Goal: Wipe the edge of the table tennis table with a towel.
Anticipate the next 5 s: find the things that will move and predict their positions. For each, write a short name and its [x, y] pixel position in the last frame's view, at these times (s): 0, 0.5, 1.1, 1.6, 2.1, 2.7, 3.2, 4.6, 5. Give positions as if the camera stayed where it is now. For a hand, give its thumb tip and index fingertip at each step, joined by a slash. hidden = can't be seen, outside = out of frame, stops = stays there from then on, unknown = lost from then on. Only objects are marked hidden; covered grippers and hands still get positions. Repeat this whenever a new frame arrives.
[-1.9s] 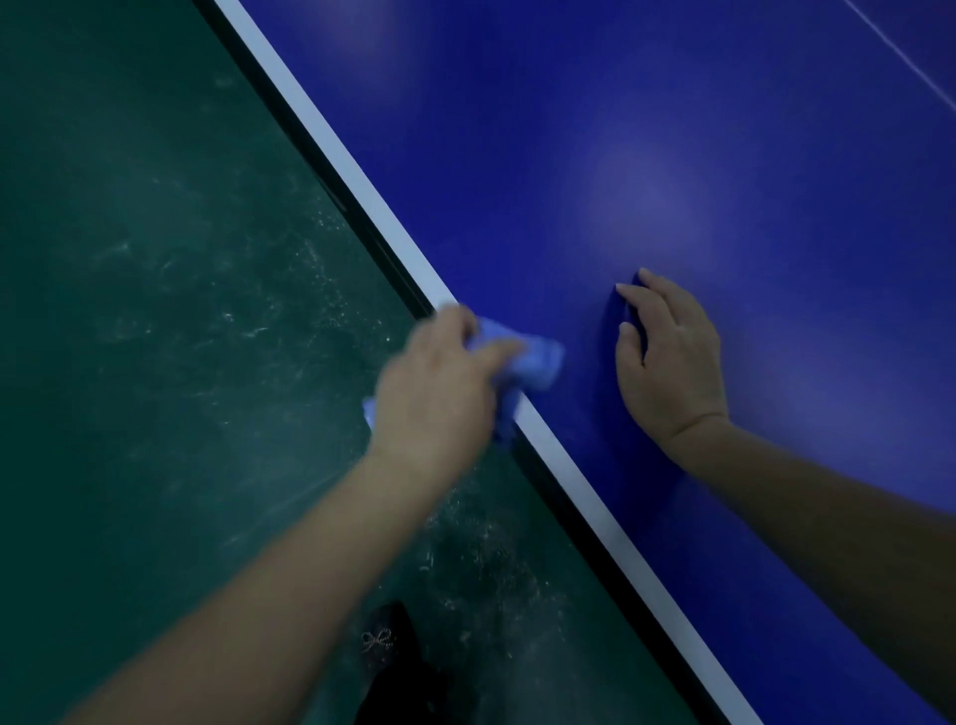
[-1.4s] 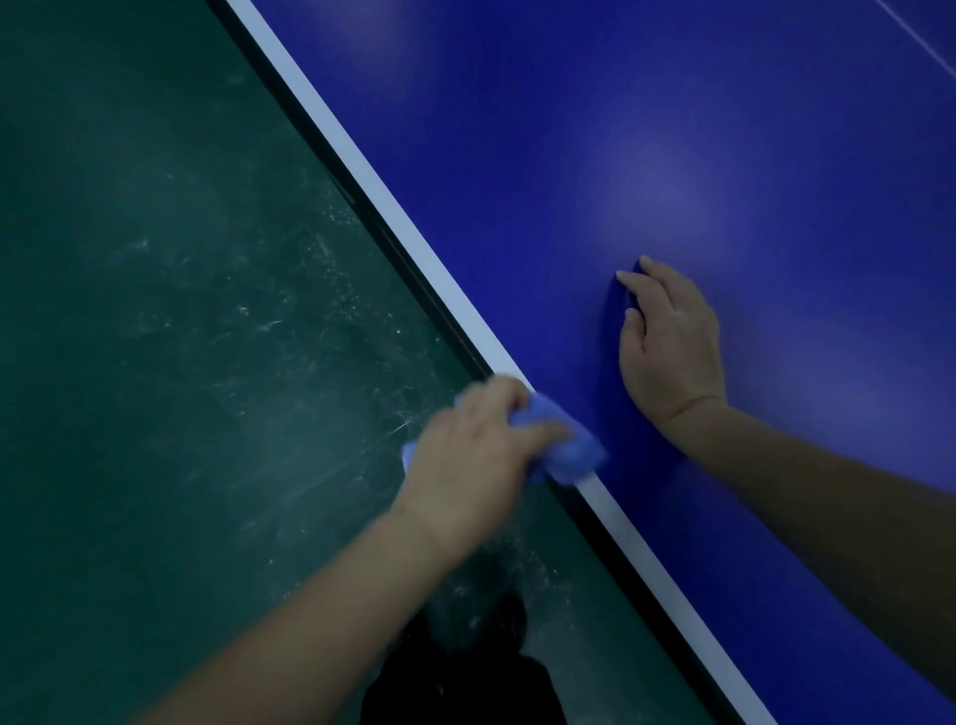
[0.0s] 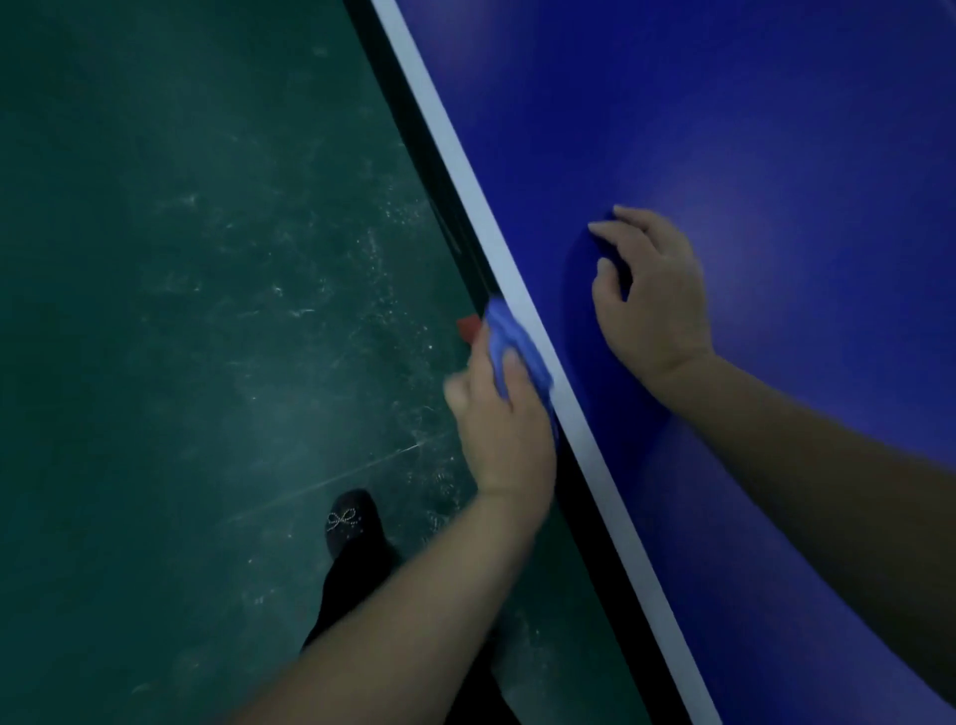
blue towel: [517, 353] [466, 239] [408, 89] outside outside outside outside outside outside
left hand: [497, 326]/[482, 291] [458, 232]/[446, 204] [389, 91]/[385, 77] outside outside outside outside outside outside
right hand: [607, 256]/[596, 219] [526, 129]/[514, 94] [488, 35]/[480, 5] [490, 21]/outside [492, 17]/outside outside outside outside outside

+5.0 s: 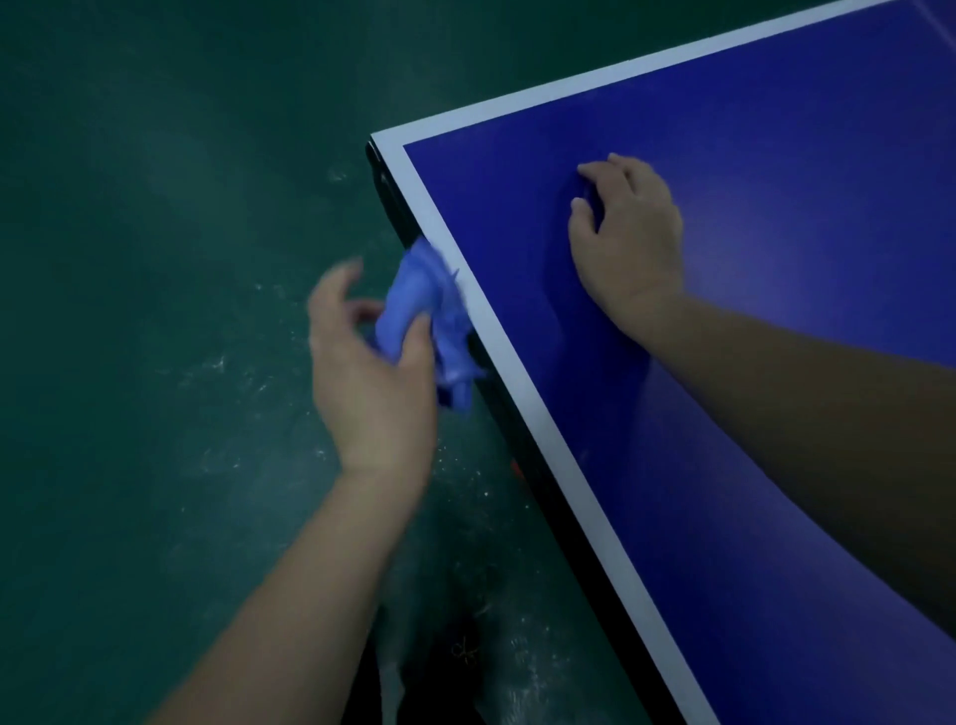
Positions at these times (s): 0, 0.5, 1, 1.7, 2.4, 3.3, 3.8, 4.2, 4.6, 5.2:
blue towel: [430, 320] [520, 512] [533, 494] [491, 99] [623, 96] [513, 262] [505, 260] [502, 109] [524, 101] [561, 132]
left hand: [428, 305]/[400, 255] [510, 493]/[540, 489] [489, 464]/[532, 448] [471, 62]/[493, 72] [601, 99]/[649, 92] [476, 281]/[531, 307] [478, 264]/[523, 299] [480, 107]/[511, 103] [509, 105]/[553, 66] [523, 144]/[569, 125]
right hand: [587, 199]/[590, 165] [585, 199]/[590, 168] [587, 201]/[591, 169] [635, 201]/[658, 177] [653, 203]/[672, 180] [706, 234]/[696, 194] [695, 226]/[694, 191] [666, 141]/[693, 124] [664, 98]/[701, 95] [689, 99]/[725, 96]

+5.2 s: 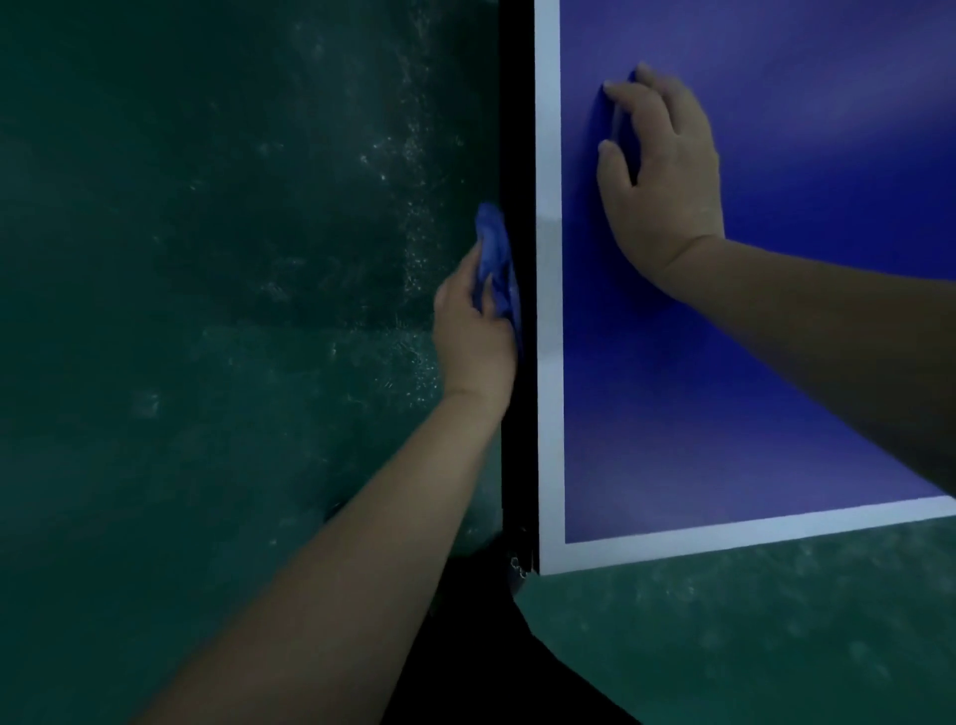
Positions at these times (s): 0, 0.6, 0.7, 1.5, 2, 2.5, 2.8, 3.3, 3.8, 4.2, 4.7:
blue towel: [497, 272] [494, 163] [499, 188] outside outside outside outside outside outside outside outside
left hand: [484, 323]/[490, 254] [484, 214]/[500, 149] [492, 235]/[506, 165] outside outside outside outside outside outside outside outside
right hand: [617, 143]/[623, 85] [623, 54]/[631, 3] [626, 16]/outside outside outside outside outside outside outside outside outside

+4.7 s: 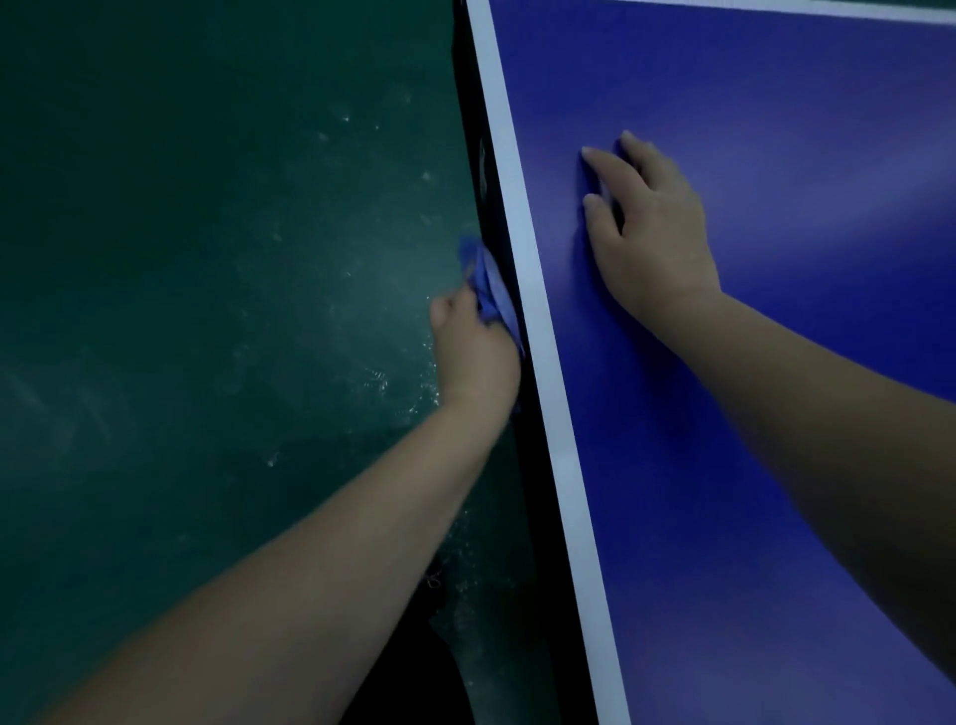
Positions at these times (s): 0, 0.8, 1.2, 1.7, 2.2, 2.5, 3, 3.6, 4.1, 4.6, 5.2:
blue towel: [491, 288] [462, 109] [458, 93] [520, 16] outside [591, 1] [613, 44] [649, 54] [738, 20] [893, 10] [945, 54]
left hand: [472, 335]/[491, 313] [447, 137]/[467, 128] [449, 98]/[462, 98] [539, 54]/[555, 28] outside outside/[620, 5] [608, 29]/[628, 47] [649, 39]/[666, 57] [748, 6]/[766, 17] [883, 2]/[901, 18] [953, 41]/outside
right hand: [599, 193]/[597, 149] [615, 40]/[629, 11] [616, 46]/[633, 12] [622, 53]/[641, 24] [673, 54]/[692, 29] [716, 9]/outside [732, 14]/[757, 8] [802, 33]/[835, 35] [895, 35]/[922, 39] outside outside

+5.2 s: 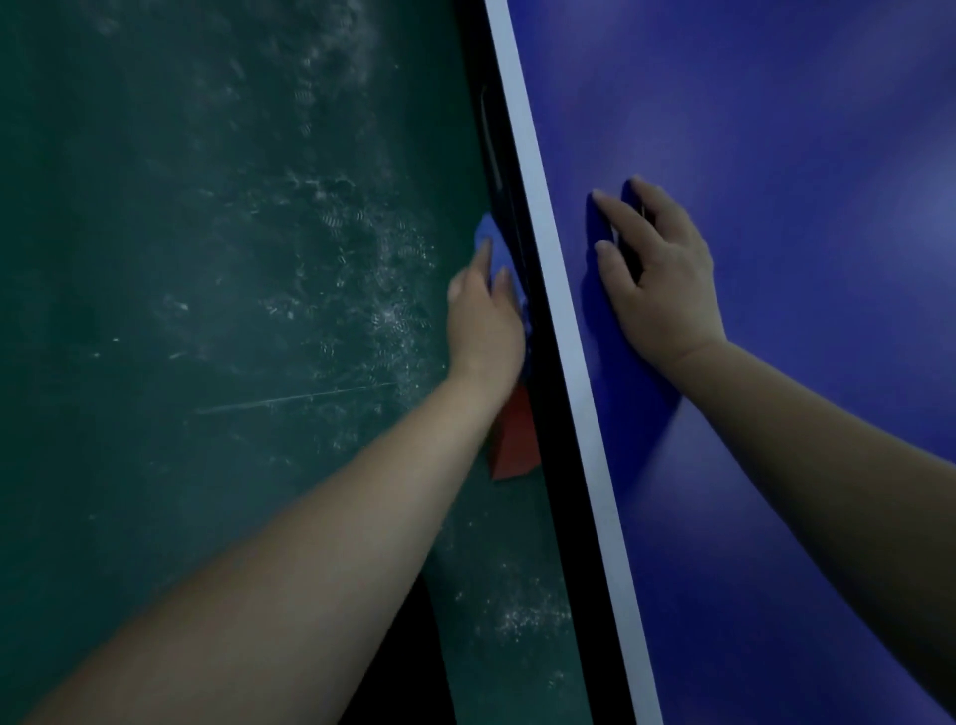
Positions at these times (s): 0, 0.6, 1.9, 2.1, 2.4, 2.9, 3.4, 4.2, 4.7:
blue towel: [500, 269] [487, 77] outside outside outside outside outside outside outside
left hand: [500, 269]/[486, 235] [481, 93]/[473, 55] outside outside outside outside outside outside outside
right hand: [607, 244]/[605, 196] [555, 38]/outside outside outside outside outside outside outside outside

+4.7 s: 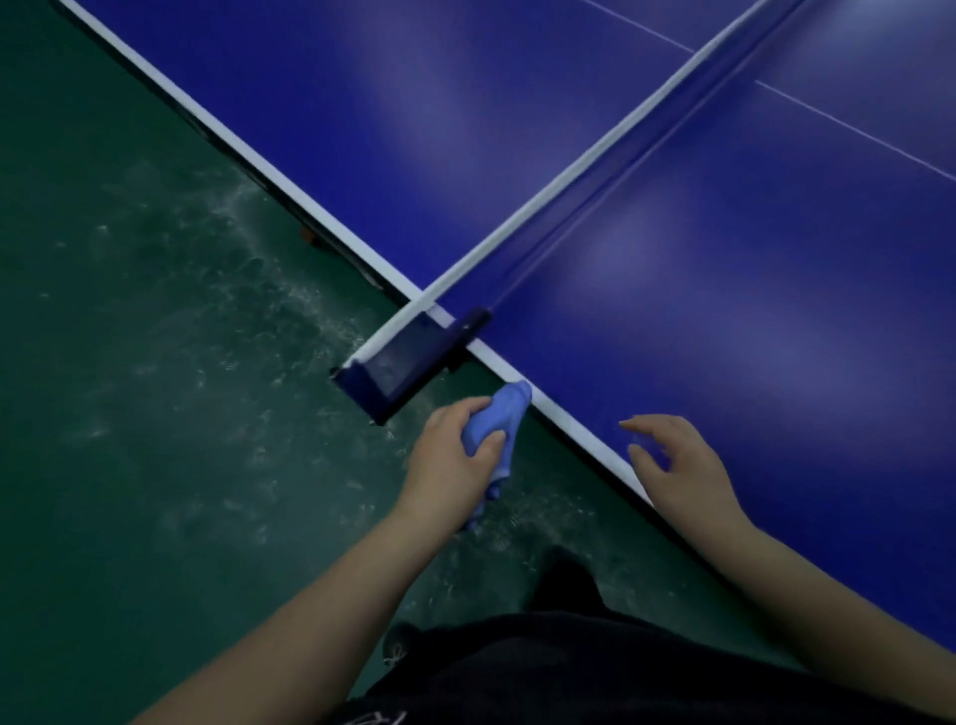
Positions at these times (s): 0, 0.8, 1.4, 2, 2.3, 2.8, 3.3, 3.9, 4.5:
blue towel: [494, 433] [636, 481] [429, 511] [55, 621] [45, 523] [223, 348] [388, 337] [335, 259] [326, 248]
left hand: [497, 424]/[495, 395] [600, 494]/[643, 483] [418, 507]/[428, 492] [55, 604]/[57, 588] [46, 511]/[38, 497] [212, 330]/[216, 316] [370, 327]/[368, 324] [328, 261]/[322, 264] [333, 247]/[319, 242]
right hand: [638, 445]/[625, 422] [718, 421]/[702, 384] [552, 460]/[532, 438] [250, 504]/[202, 494] [182, 371]/[147, 347] [346, 228]/[339, 215] [359, 223]/[354, 205] [365, 221]/[354, 202] [367, 221]/[355, 202]

